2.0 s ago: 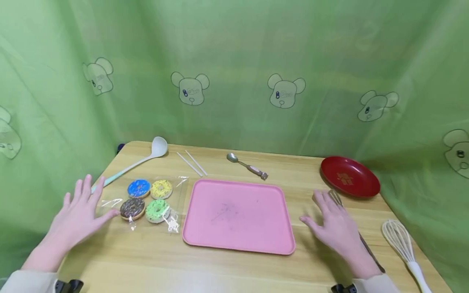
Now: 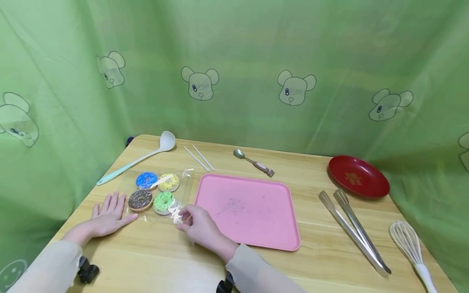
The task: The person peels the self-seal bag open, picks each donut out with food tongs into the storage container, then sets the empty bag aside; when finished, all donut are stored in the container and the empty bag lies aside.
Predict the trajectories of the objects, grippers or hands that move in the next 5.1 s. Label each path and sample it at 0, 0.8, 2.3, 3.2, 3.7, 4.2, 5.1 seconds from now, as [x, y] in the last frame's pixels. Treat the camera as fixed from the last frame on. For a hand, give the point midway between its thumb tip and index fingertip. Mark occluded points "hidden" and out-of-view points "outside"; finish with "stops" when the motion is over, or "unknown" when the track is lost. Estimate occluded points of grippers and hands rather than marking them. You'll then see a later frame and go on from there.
right hand: [190, 220] [189, 218] [198, 203] [207, 200] [206, 192] [201, 185] [211, 188]

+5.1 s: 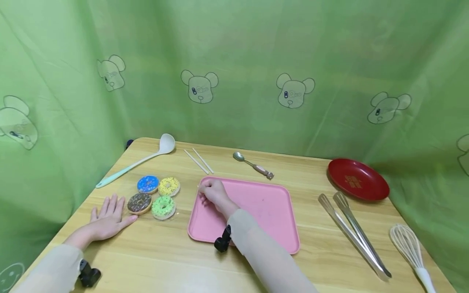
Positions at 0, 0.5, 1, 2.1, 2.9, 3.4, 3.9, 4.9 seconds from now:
metal food tongs: [356, 234] [356, 234] [356, 234] [356, 234] [356, 234] [356, 234] [354, 232] [322, 209]
left hand: [142, 205] [141, 205] [137, 205] [153, 194] [149, 187] [147, 184] [143, 181] [143, 183]
right hand: [210, 191] [212, 192] [220, 193] [294, 203] [364, 221] [378, 229] [363, 230] [336, 216]

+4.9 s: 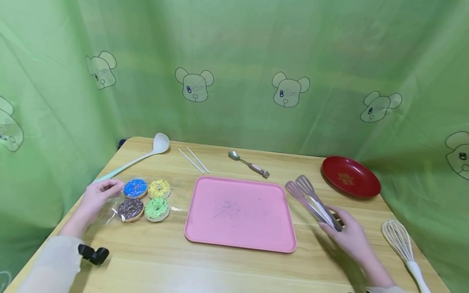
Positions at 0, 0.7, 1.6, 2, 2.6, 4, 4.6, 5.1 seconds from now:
metal food tongs: [319, 208] [268, 201] [213, 203] [203, 203] [190, 210] [189, 211] [215, 208] [243, 207]
green frosted donut: [156, 209] [156, 209] [156, 209] [156, 209] [156, 209] [151, 211] [178, 201] [207, 193]
right hand: [332, 213] [285, 206] [234, 206] [223, 206] [214, 212] [211, 211] [237, 209] [263, 210]

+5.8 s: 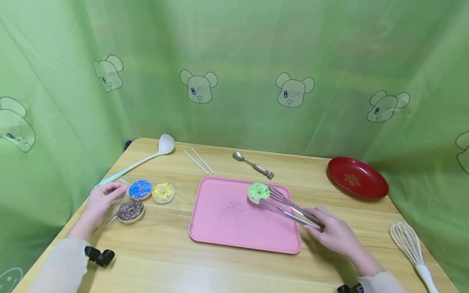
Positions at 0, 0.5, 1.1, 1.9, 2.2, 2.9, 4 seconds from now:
metal food tongs: [293, 212] [301, 216] [314, 211] [284, 202] [264, 199] [218, 204] [194, 200]
green frosted donut: [259, 193] [268, 197] stops
right hand: [312, 218] [321, 222] [335, 219] [305, 208] [285, 206] [242, 207] [217, 204]

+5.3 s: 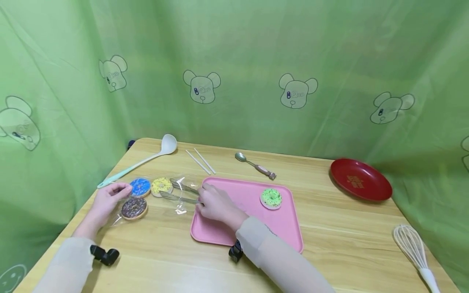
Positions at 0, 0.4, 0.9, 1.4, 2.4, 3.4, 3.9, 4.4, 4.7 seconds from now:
metal food tongs: [188, 195] [192, 197] [198, 203] [209, 207] [262, 221] [294, 242] [299, 243] [281, 229] [261, 220]
yellow frosted donut: [162, 187] [165, 189] [169, 194] [179, 197] [231, 204] [259, 219] stops
right hand: [211, 201] [215, 201] [222, 207] [233, 211] [287, 229] [316, 254] [320, 253] [303, 238] [283, 229]

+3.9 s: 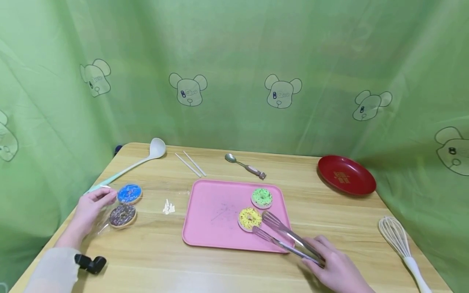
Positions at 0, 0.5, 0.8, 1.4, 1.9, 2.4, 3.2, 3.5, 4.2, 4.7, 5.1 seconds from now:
metal food tongs: [289, 240] [272, 226] [252, 219] [218, 210] [203, 207] [184, 210] [164, 211] [157, 212] [153, 215] stops
right hand: [310, 248] [293, 234] [273, 227] [242, 215] [224, 210] [207, 212] [190, 210] [183, 211] [179, 213] stops

